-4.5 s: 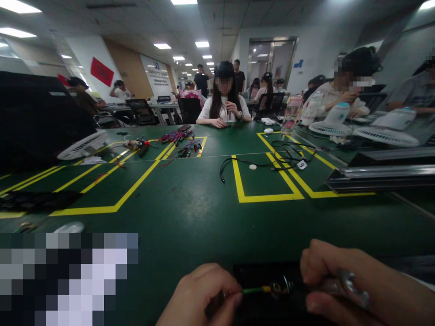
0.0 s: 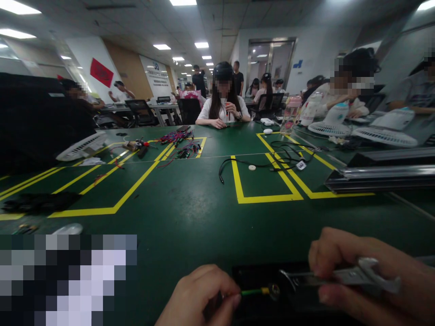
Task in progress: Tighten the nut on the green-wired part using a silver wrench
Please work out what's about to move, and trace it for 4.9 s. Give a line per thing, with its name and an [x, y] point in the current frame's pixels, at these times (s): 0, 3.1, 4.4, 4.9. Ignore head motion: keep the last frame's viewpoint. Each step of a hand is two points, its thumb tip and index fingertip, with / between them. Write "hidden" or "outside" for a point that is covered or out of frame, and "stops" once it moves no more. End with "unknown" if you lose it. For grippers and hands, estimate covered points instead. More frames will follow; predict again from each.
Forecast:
silver wrench: [333, 278] [317, 301] [311, 294] [317, 297]
right hand: [310, 284]/[327, 287] [306, 300]/[310, 316] [266, 294]/[283, 286] [311, 304]/[314, 313]

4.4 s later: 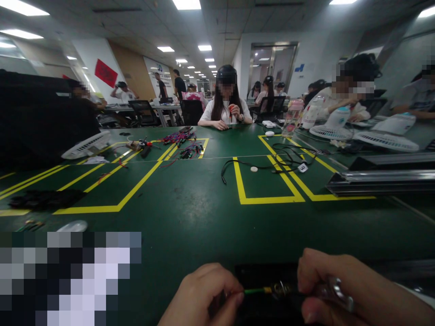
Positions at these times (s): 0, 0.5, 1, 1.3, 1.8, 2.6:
silver wrench: [315, 292] [319, 296] [308, 273] [319, 261] [320, 289] [317, 285]
right hand: [271, 291]/[287, 284] [314, 303]/[316, 311] [303, 288]/[302, 297] [303, 278]/[312, 279] [296, 296]/[315, 305] [299, 299]/[310, 312]

